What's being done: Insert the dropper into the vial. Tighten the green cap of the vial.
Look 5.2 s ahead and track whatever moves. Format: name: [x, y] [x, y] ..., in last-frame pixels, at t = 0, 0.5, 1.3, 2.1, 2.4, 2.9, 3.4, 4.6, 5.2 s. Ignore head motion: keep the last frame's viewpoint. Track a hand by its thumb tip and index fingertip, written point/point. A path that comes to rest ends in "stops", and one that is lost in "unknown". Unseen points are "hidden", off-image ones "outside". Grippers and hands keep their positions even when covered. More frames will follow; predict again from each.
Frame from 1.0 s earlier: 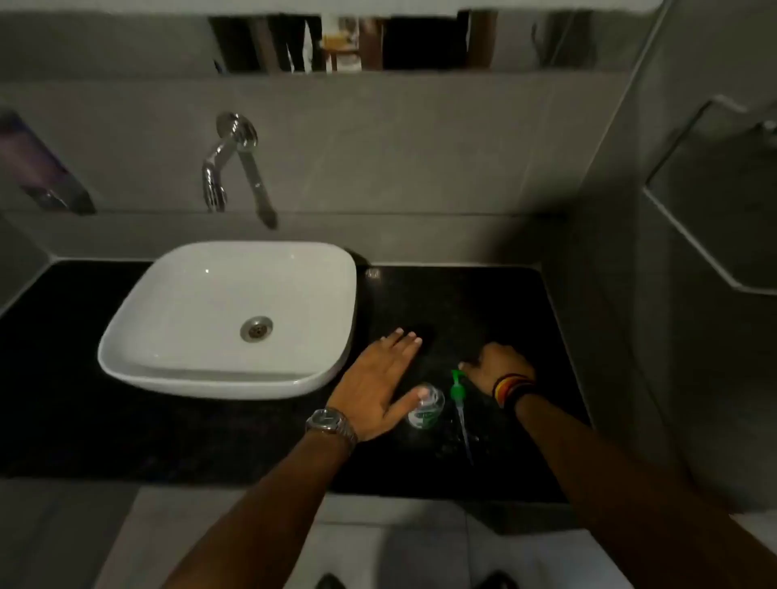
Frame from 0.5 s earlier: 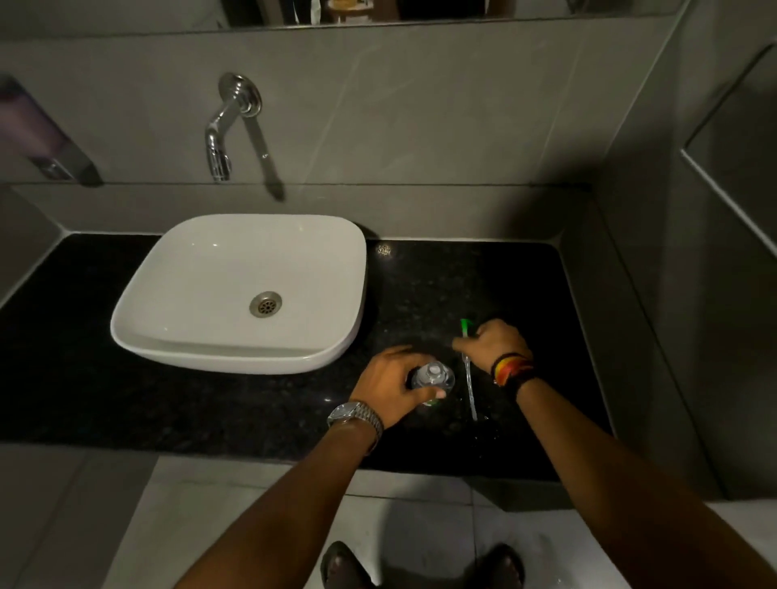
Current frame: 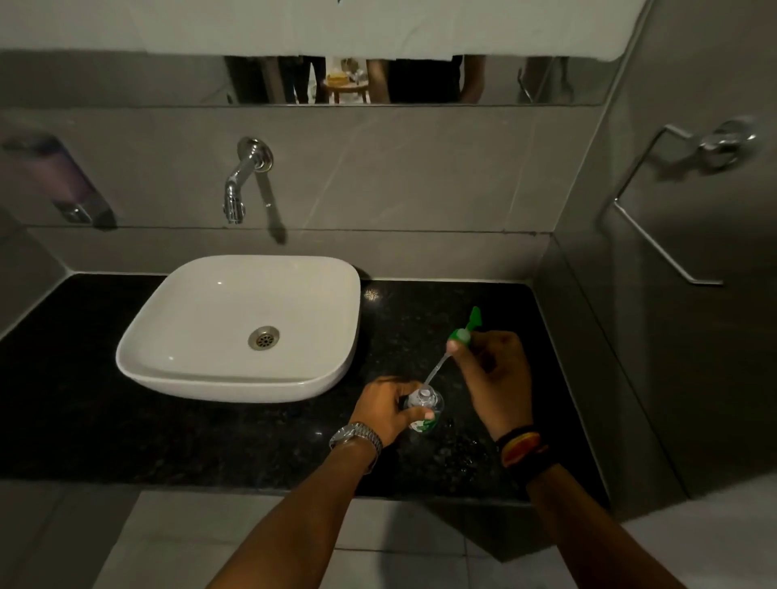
green pump dropper cap with clear tube: [459, 340] [462, 346] [428, 391] [428, 387] stops
right hand: [452, 342]/[457, 347] [456, 351]/[464, 352] [415, 403]/[435, 394] [415, 399]/[436, 397] [417, 401]/[432, 391] [410, 403]/[431, 388] [419, 401]/[427, 387] [412, 398]/[437, 391] [417, 399]/[427, 389]

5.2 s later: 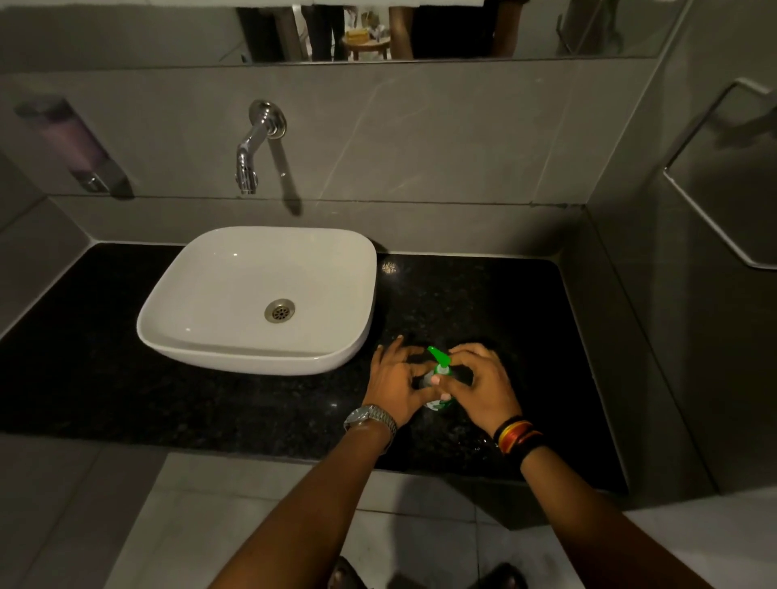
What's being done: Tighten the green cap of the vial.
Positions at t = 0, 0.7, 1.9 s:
right hand: [432, 379]/[443, 369] [431, 372]/[442, 363] [443, 360]/[449, 376]

